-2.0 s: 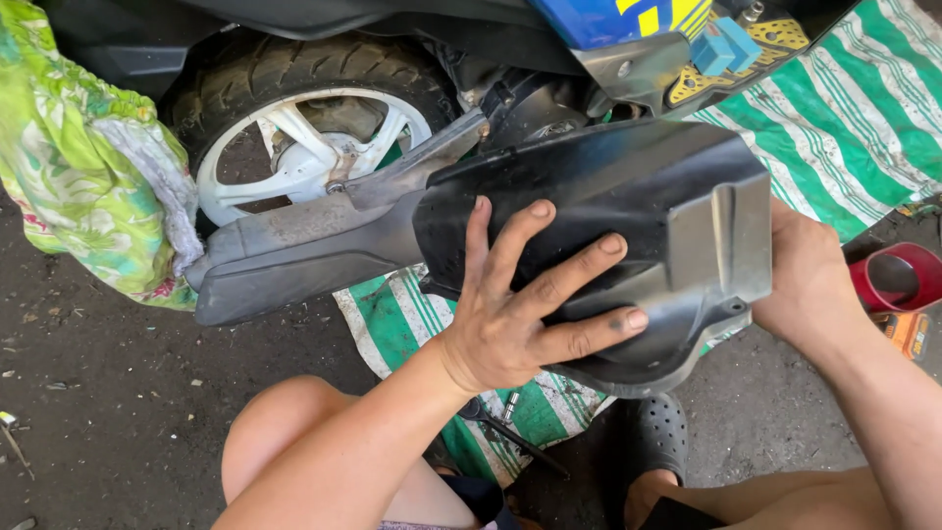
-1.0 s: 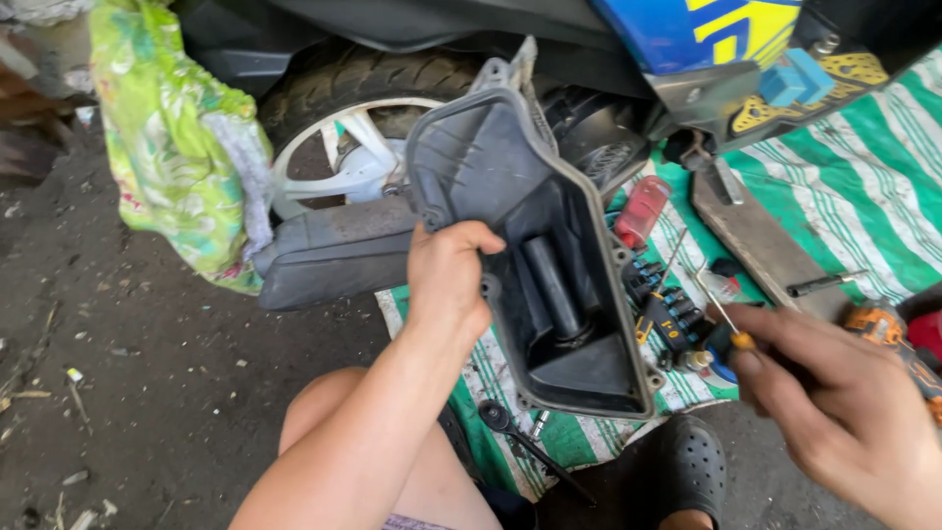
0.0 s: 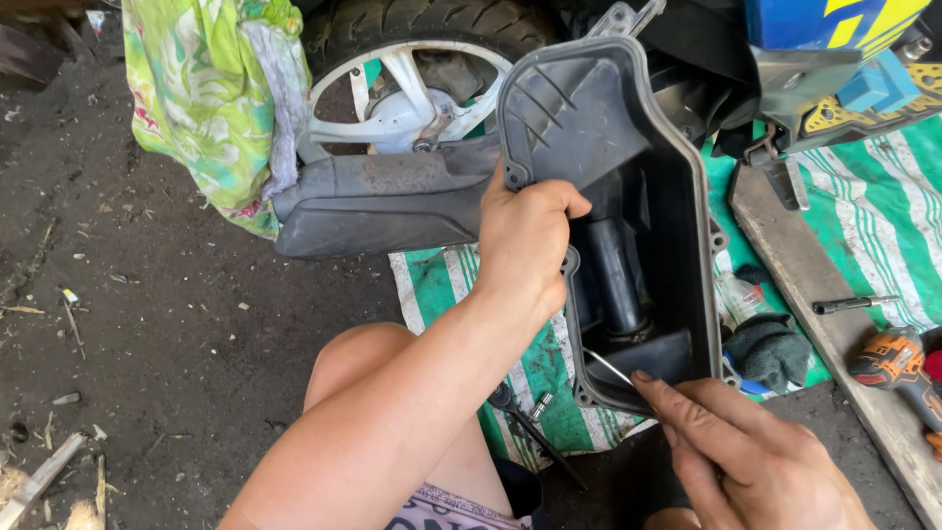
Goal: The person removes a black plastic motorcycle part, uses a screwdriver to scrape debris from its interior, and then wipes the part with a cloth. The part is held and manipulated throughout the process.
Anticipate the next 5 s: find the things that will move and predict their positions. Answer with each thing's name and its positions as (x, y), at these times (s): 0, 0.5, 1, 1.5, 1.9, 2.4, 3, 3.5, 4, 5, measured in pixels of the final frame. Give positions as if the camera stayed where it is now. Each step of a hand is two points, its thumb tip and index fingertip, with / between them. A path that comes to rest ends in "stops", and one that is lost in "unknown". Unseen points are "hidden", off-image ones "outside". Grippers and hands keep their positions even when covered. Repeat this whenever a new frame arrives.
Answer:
black plastic air box cover: (618, 221) (601, 214) (589, 214) (583, 212) (580, 221) (578, 233) (585, 218) (589, 218) (591, 218) (647, 299)
orange-handled screwdriver pick: (624, 378) (613, 388) (617, 399) (624, 403) (604, 399) (600, 389) (613, 407) (605, 404) (611, 413) (810, 315)
left hand: (580, 207)/(559, 175) (566, 199)/(545, 171) (553, 195)/(542, 153) (540, 193)/(536, 139) (541, 204)/(544, 142) (546, 214)/(529, 178) (551, 207)/(532, 169) (554, 208)/(532, 176) (556, 208)/(535, 174) (616, 274)/(635, 213)
right hand: (681, 437)/(637, 381) (668, 437)/(627, 391) (673, 443)/(632, 398) (680, 443)/(638, 398) (664, 441)/(621, 397) (651, 439)/(614, 385) (668, 453)/(629, 404) (663, 455)/(622, 404) (669, 457)/(624, 408) (856, 368)/(840, 310)

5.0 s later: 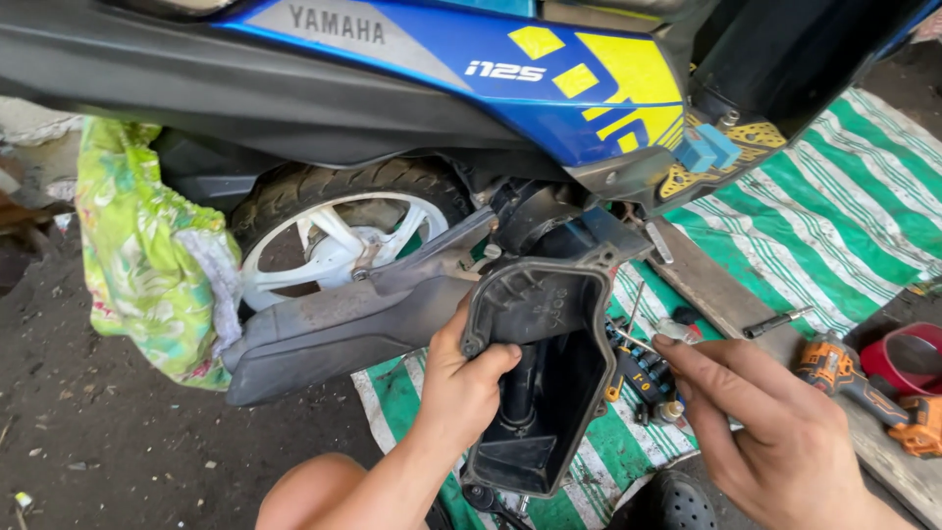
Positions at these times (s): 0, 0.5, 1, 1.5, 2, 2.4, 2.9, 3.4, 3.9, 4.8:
black plastic air box cover: (542, 361) (550, 378) (544, 371) (551, 345) (549, 346) (543, 346) (548, 367) (548, 366) (545, 361) (581, 415)
orange-handled screwdriver pick: (645, 346) (654, 325) (659, 319) (651, 322) (645, 324) (632, 333) (649, 311) (648, 307) (635, 329) (643, 312)
left hand: (511, 346)/(514, 293) (517, 362)/(527, 300) (507, 368)/(516, 295) (506, 372)/(525, 303) (503, 372)/(525, 301) (499, 367)/(512, 293) (506, 368)/(519, 296) (508, 369)/(522, 298) (504, 366)/(515, 293) (544, 394)/(551, 364)
right hand: (689, 379)/(660, 337) (702, 358)/(669, 323) (702, 354)/(671, 323) (688, 355)/(663, 322) (681, 359)/(658, 328) (682, 367)/(650, 335) (685, 344)/(669, 315) (680, 335)/(665, 307) (678, 359)/(646, 331) (671, 329)/(647, 301)

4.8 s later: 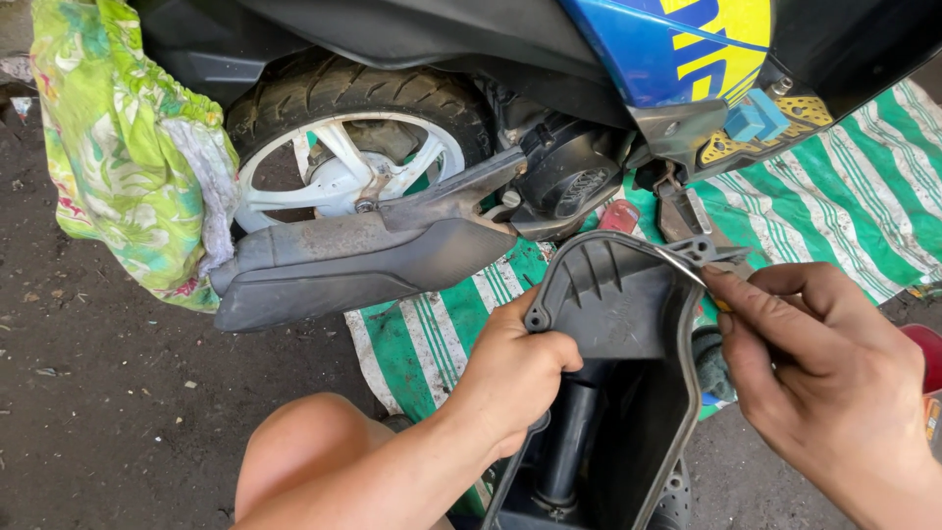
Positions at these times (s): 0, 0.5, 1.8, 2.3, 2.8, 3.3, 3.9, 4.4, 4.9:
black plastic air box cover: (611, 383) (612, 389) (594, 352) (600, 339) (603, 348) (634, 364) (701, 428) (596, 380) (601, 300)
orange-handled screwdriver pick: (704, 284) (662, 281) (820, 286) (731, 318) (738, 316) (756, 345) (693, 331) (868, 283) (842, 296)
left hand: (574, 357)/(584, 327) (577, 364)/(592, 335) (546, 325)/(550, 287) (514, 310)/(553, 297) (515, 301)/(535, 302) (521, 282)/(553, 246) (608, 410)/(634, 344) (465, 342)/(495, 342) (427, 307)/(459, 292)
right hand: (733, 306)/(713, 273) (711, 328)/(683, 280) (813, 312)/(798, 267) (716, 328)/(711, 312) (697, 354)/(713, 339) (704, 381)/(751, 378) (677, 389)/(699, 369) (820, 287)/(822, 318) (832, 296)/(792, 299)

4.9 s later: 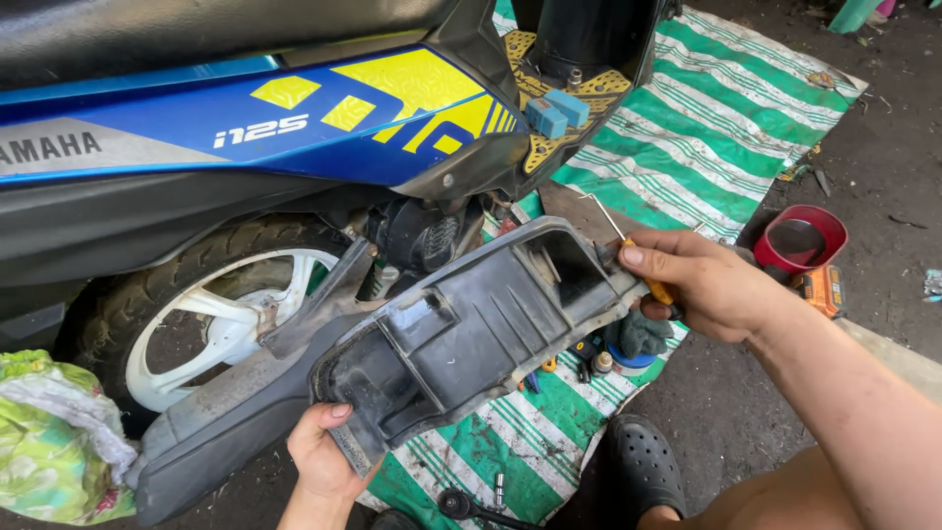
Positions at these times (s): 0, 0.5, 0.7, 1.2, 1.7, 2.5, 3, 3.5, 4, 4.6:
black plastic air box cover: (471, 336) (464, 333) (451, 330) (404, 307) (412, 303) (441, 287) (465, 268) (463, 265) (470, 279) (465, 304)
orange-handled screwdriver pick: (633, 250) (635, 242) (634, 244) (619, 269) (617, 267) (604, 275) (557, 347) hidden hidden (513, 407)
left hand: (340, 407)/(368, 379) (318, 419)/(344, 378) (301, 422)/(316, 373) (298, 392)/(314, 342) (302, 403)/(318, 348) (318, 412)/(335, 368) (340, 403)/(357, 369) (356, 394)/(374, 370) (384, 377)/(400, 356) (383, 375)/(387, 361)
right hand: (624, 255)/(604, 268) (651, 278)/(602, 256) (654, 277)/(592, 252) (623, 285)/(586, 247) (619, 280)/(585, 249) (604, 284)/(593, 285) (549, 368)/(560, 389) unknown

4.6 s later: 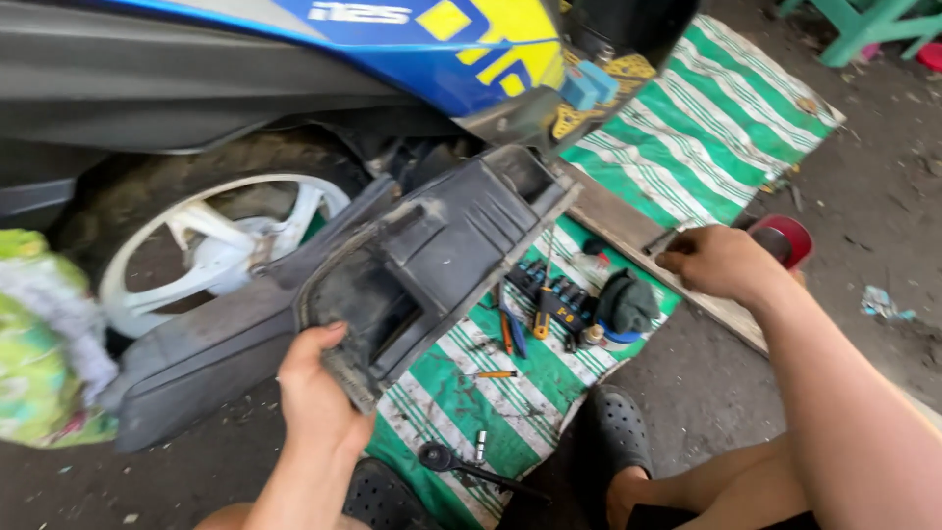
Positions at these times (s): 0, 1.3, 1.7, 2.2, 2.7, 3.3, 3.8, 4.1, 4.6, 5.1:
black plastic air box cover: (434, 265) (479, 251) (474, 259) (452, 269) (457, 266) (454, 257) (451, 257) (448, 259) (456, 240) (452, 240)
dark green cloth: (629, 302) (650, 256) (651, 140) (523, 214) (546, 192) (544, 190) (539, 205) (565, 220) (583, 238) (535, 281)
left hand: (341, 329)/(346, 315) (371, 300)/(359, 248) (380, 276)/(384, 237) (399, 285)/(404, 252) (408, 286)/(412, 251) (400, 285)/(401, 251) (406, 298)/(410, 263) (404, 302)/(410, 265) (390, 316)/(403, 284) (397, 312)/(409, 283)
right hand: (656, 256)/(659, 262) (689, 234)/(688, 227) (729, 110)/(741, 105) (498, 231)/(498, 213) (487, 241)/(484, 230) (496, 257)/(491, 244) (527, 268)/(519, 244) (604, 209)/(591, 192) (616, 203)/(590, 182) (568, 228)/(541, 204)

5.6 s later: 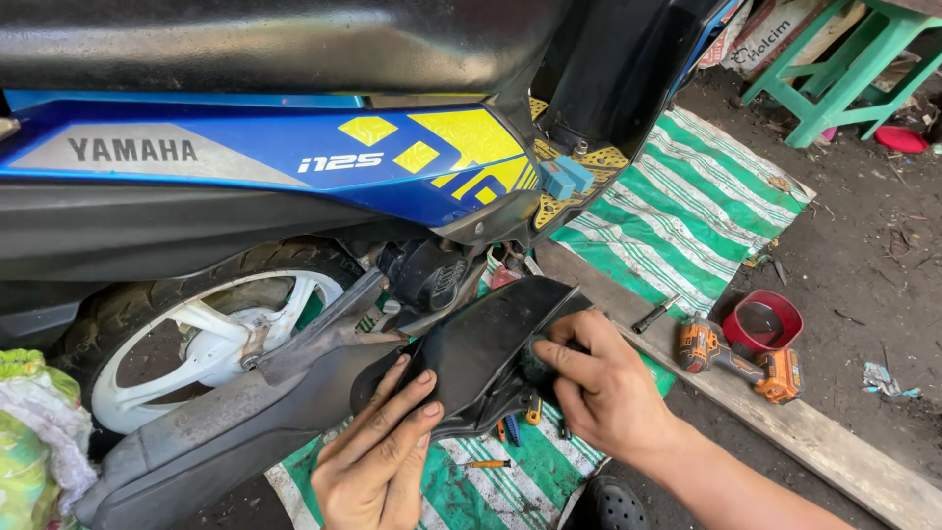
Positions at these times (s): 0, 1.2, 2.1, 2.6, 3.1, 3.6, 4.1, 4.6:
black plastic air box cover: (478, 358) (481, 345) (491, 341) (488, 357) (512, 347) (522, 430) (509, 409) (479, 417)
dark green cloth: (539, 365) (526, 339) (500, 376) (633, 358) (629, 369) (598, 404) (584, 378) (510, 458)
left hand: (427, 425)/(438, 401) (422, 420)/(428, 387) (421, 408)/(425, 375) (359, 401)/(350, 382) (409, 417)/(384, 324) (512, 470)/(477, 358) (513, 460)/(464, 348) (506, 464)/(459, 360)
right hand: (568, 355)/(539, 342) (548, 360)/(532, 332) (516, 399)/(497, 357) (679, 294)/(664, 269) (670, 281)/(658, 288) (577, 343)/(565, 346) (606, 381)/(582, 352) (519, 445)/(507, 417)

